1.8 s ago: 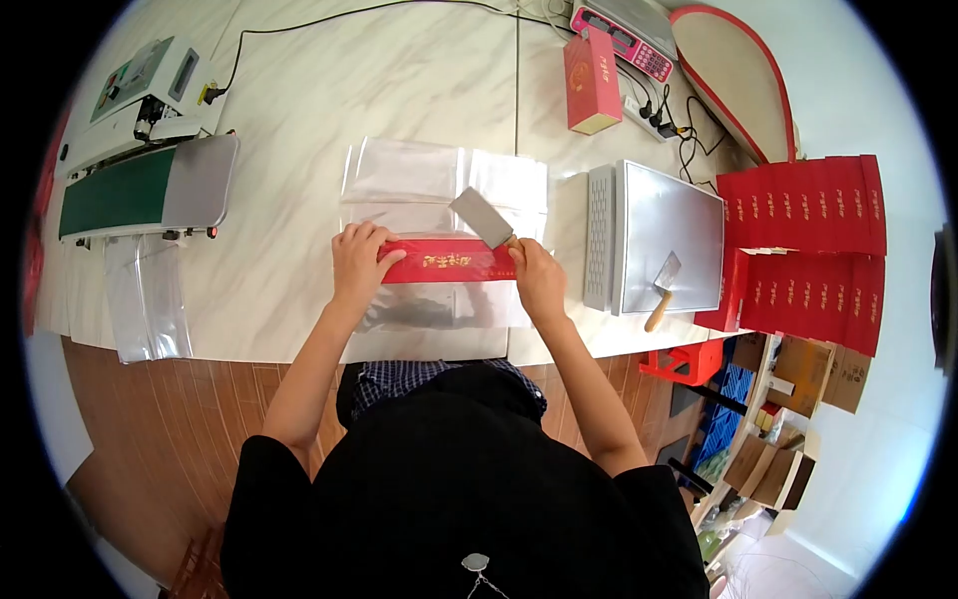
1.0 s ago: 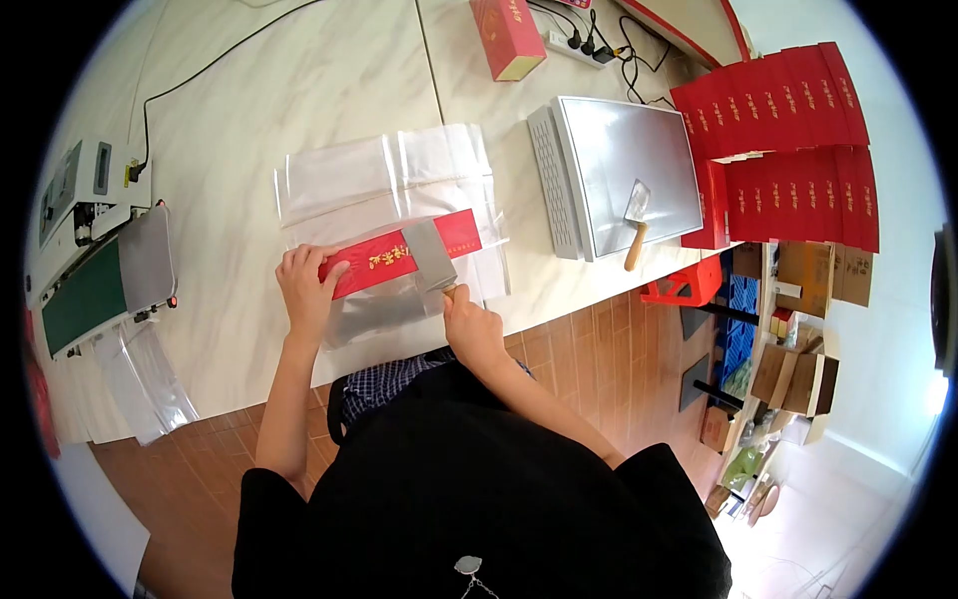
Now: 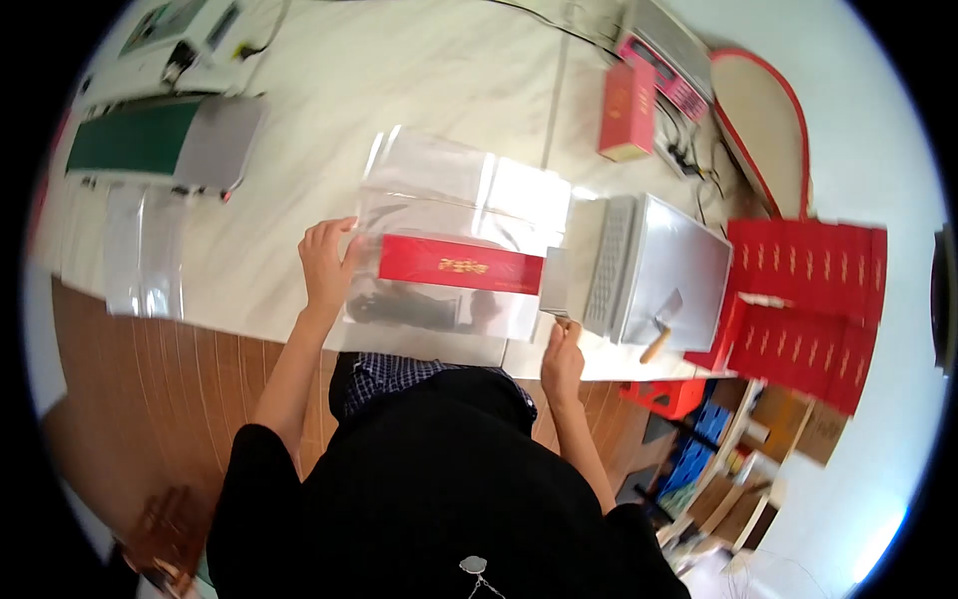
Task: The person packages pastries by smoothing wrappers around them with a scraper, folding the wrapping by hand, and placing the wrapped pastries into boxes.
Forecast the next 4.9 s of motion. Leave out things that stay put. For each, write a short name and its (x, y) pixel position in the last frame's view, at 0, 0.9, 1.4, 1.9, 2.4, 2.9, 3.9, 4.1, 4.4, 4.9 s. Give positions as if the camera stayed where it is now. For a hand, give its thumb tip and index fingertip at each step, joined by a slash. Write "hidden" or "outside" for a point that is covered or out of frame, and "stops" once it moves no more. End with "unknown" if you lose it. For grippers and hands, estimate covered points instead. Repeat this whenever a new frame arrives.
metal scraper with wooden handle: (557, 298) (425, 250) (453, 247) (521, 256) (494, 288) (421, 281) (565, 223) (664, 267) (666, 277) (666, 277)
left hand: (360, 240)/(352, 225) (369, 233)/(367, 246) (368, 233)/(370, 243) (367, 231)/(370, 241) (374, 242)/(374, 253) (373, 245)/(379, 255) (367, 240)/(377, 249) (389, 250)/(384, 244) (386, 246)/(379, 247) (382, 241)/(377, 248)
right hand: (556, 325)/(561, 323) (453, 265)/(454, 258) (478, 268)/(480, 263) (528, 286)/(532, 281) (504, 318)/(510, 315) (425, 315)/(439, 313) (564, 252)/(562, 257) (662, 279)/(656, 288) (661, 280)/(675, 278) (551, 264)/(543, 267)

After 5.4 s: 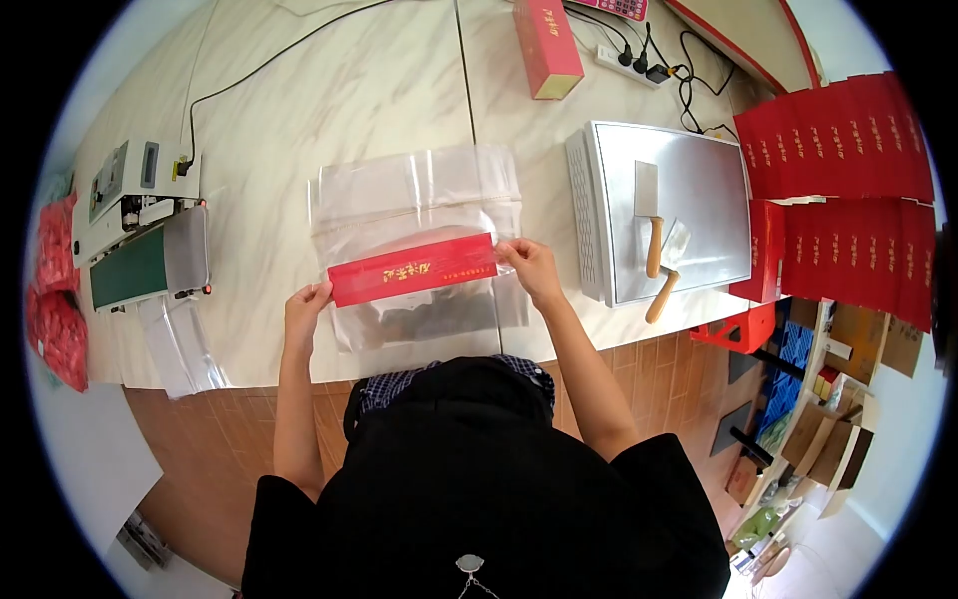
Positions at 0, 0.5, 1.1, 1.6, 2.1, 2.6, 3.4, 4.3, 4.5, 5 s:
red box with gold ends in clear film: (413, 270) (413, 270) (389, 276) (369, 301) (378, 311) (382, 308) (357, 296) (348, 317) (366, 302) (354, 296)
metal scraper with wooden handle: (671, 267) (671, 267) (671, 267) (671, 267) (669, 259) (586, 277) (437, 344) (396, 355) (399, 341) (397, 350)
left hand: (328, 283)/(331, 285) (280, 293)/(290, 294) (295, 301)/(324, 289) (280, 323)/(305, 281) (358, 315)/(345, 318) (387, 317)/(377, 324) (389, 342)/(376, 332) (340, 299)/(326, 299) (350, 325)/(336, 317) (356, 352)/(353, 344)
right hand: (497, 244)/(494, 251) (554, 231)/(556, 233) (384, 305)/(371, 255) (419, 325)/(422, 269) (661, 279)/(673, 285) (600, 304)/(604, 293) (475, 357)/(482, 346) (451, 360)/(447, 344) (450, 349)/(454, 332) (449, 356)/(451, 337)

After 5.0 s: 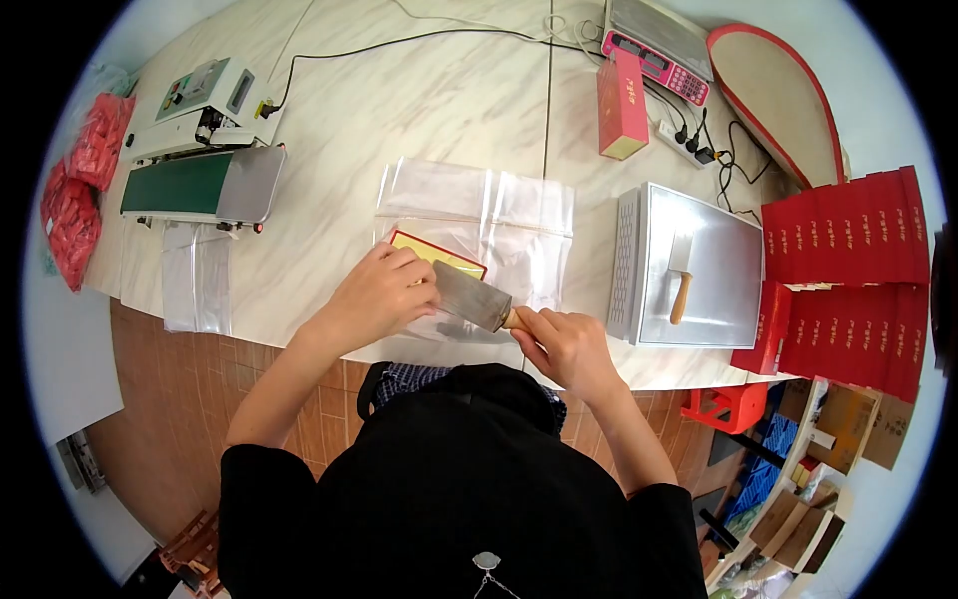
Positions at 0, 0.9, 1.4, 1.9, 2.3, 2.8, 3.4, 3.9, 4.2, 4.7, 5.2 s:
red box with gold ends in clear film: (439, 262) (448, 269) (440, 274) (439, 276) (445, 286) (437, 255) (462, 246) (564, 267) (527, 285) (420, 276) (447, 275)
metal scraper with wooden handle: (486, 307) (499, 337) (497, 305) (496, 292) (498, 292) (512, 325) (701, 315) stops
left hand: (428, 311)/(430, 302) (438, 274)/(430, 268) (433, 265)/(431, 258) (451, 253)/(453, 240) (437, 287)/(438, 284) (355, 237)/(351, 220) (431, 268)/(441, 202) (530, 315)/(522, 267) (471, 255)/(464, 230) (359, 282)/(369, 252) (380, 262)/(392, 256)
right hand: (516, 333)/(524, 316) (539, 359)/(541, 342) (532, 330)/(535, 315) (532, 314)/(536, 301) (533, 313)/(536, 299) (557, 344)/(555, 328) (697, 329)/(695, 332) (514, 306)/(574, 283) (515, 301)/(568, 286) (437, 312)/(464, 254) (672, 285)/(690, 276)

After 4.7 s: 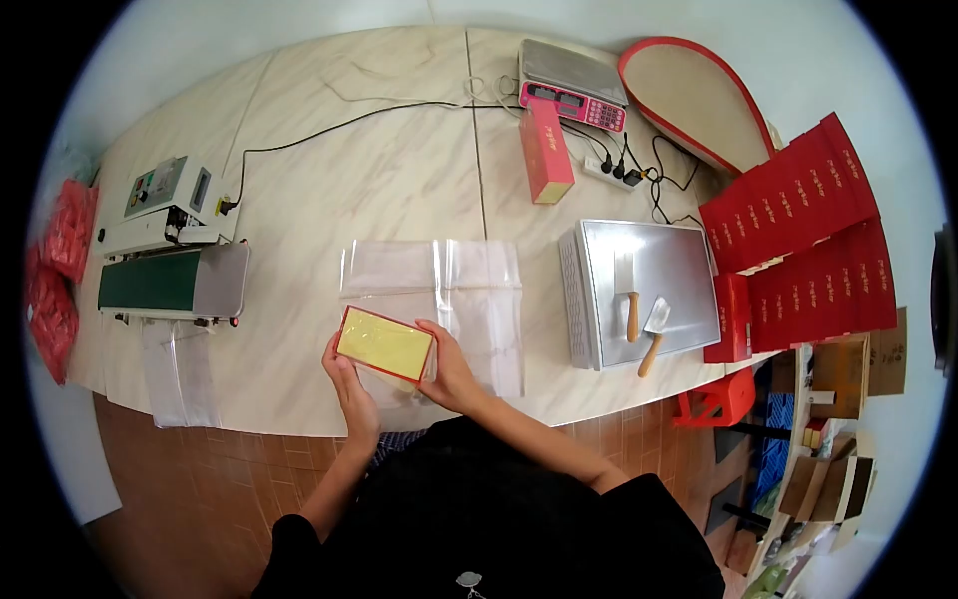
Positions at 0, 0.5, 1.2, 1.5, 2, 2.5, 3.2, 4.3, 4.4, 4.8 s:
red box with gold ends in clear film: (386, 346) (407, 340) (396, 335) (392, 335) (383, 335) (375, 336) (379, 338) (371, 335) (373, 335) (379, 333)
metal scraper with wooden handle: (627, 289) (625, 288) (514, 323) (478, 375) (453, 366) (440, 348) (484, 355) (426, 347) stops
left hand: (335, 359)/(339, 332) (350, 339)/(359, 332) (415, 354)/(404, 352) (403, 349)/(393, 350) (374, 341)/(369, 328) (374, 348)/(378, 342) (371, 350)/(372, 343) (384, 367)/(383, 358) (385, 360)/(384, 353) (386, 343)/(381, 343)
right hand: (408, 376)/(422, 321) (619, 306)/(634, 293) (543, 343)/(546, 333) (518, 387)/(521, 371) (486, 382)/(485, 369) (468, 361)/(470, 348) (506, 369)/(509, 351) (435, 368)/(433, 351) stops

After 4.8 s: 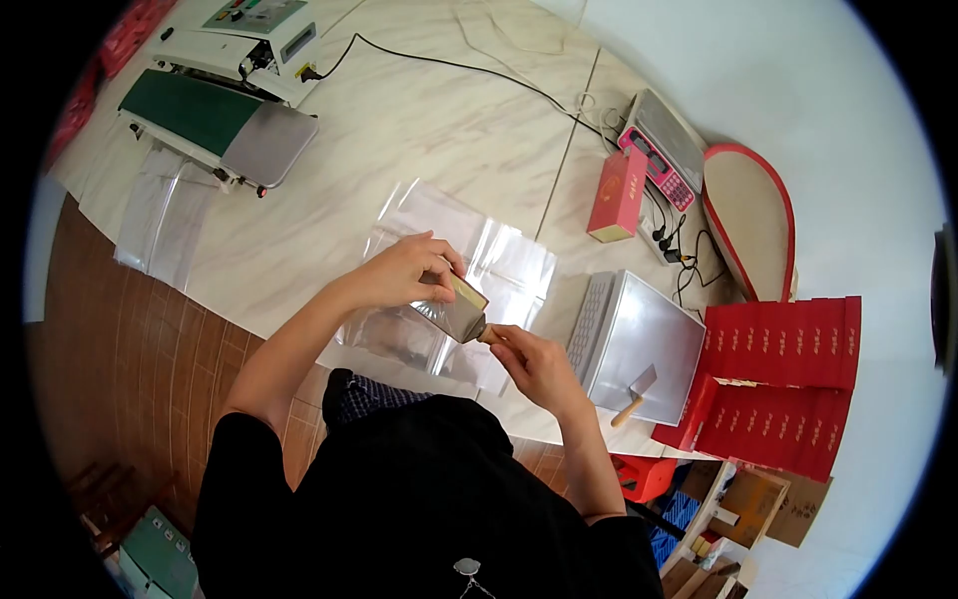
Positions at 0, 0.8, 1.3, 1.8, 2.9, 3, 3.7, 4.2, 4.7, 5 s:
red box with gold ends in clear film: (454, 289) (456, 287) (436, 283) (439, 280) (433, 285) (434, 285) (438, 289) (457, 298) (452, 294) (452, 288)
metal scraper with wooden handle: (465, 322) (466, 328) (480, 325) (506, 360) (459, 310) (459, 309) (494, 305) (638, 350) (632, 355) (632, 355)
left hand: (449, 300)/(441, 298) (451, 278)/(448, 271) (393, 259)/(431, 237) (392, 243)/(437, 229) (387, 232)/(438, 245) (386, 232)/(438, 245) (380, 232)/(431, 245) (444, 284)/(414, 234) (381, 263)/(371, 237) (365, 301)/(386, 312)
right hand: (493, 350)/(494, 332) (500, 357)/(501, 341) (509, 358)/(512, 344) (539, 392)/(543, 381) (484, 344)/(492, 337) (482, 344)/(492, 337) (515, 338)/(519, 336) (637, 360)/(632, 368) (479, 298)/(517, 265) (413, 293)/(435, 240)

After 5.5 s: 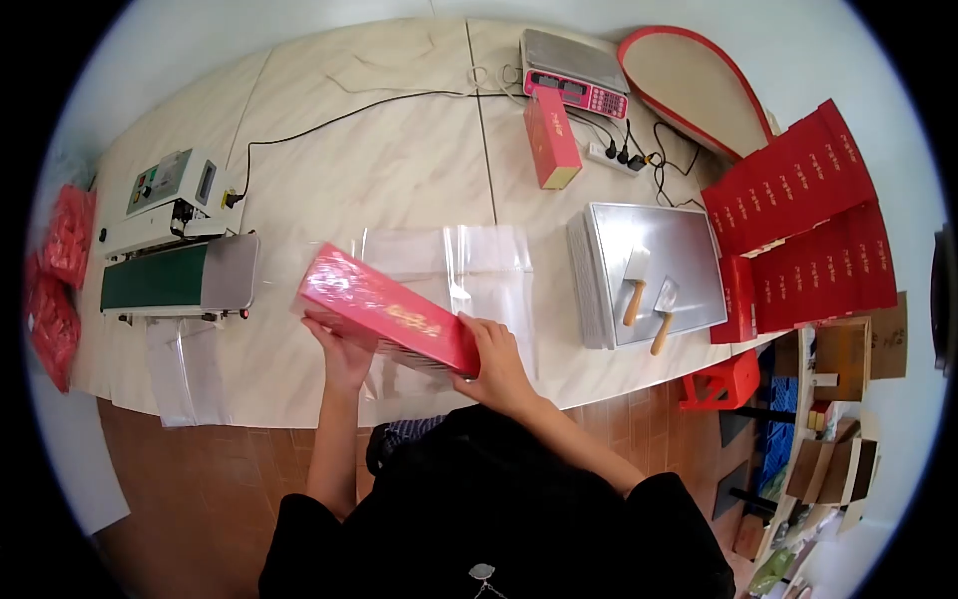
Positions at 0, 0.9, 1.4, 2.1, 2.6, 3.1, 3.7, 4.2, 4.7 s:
red box with gold ends in clear film: (391, 313) (412, 329) (437, 324) (477, 324) (458, 323) (442, 323) (448, 319) (436, 323) (429, 322)
metal scraper with wooden handle: (665, 311) (665, 311) (665, 311) (665, 307) (671, 294) (532, 331) (523, 334) (515, 332) (501, 332)
left hand: (302, 318)/(347, 287) (368, 302)/(370, 295) (463, 352)/(447, 344) (455, 307)/(463, 301) (459, 321)/(441, 325) (438, 320)/(431, 326) (474, 320)/(452, 315) (434, 312)/(423, 314) (425, 315)/(416, 309)
right hand: (456, 376)/(465, 313) (449, 305)/(451, 303) (604, 290)/(603, 284) (665, 323)/(673, 330) (673, 311)/(675, 312) (570, 343)/(570, 333) (559, 347)/(560, 337) (555, 341)/(554, 333) (538, 342)/(539, 334)

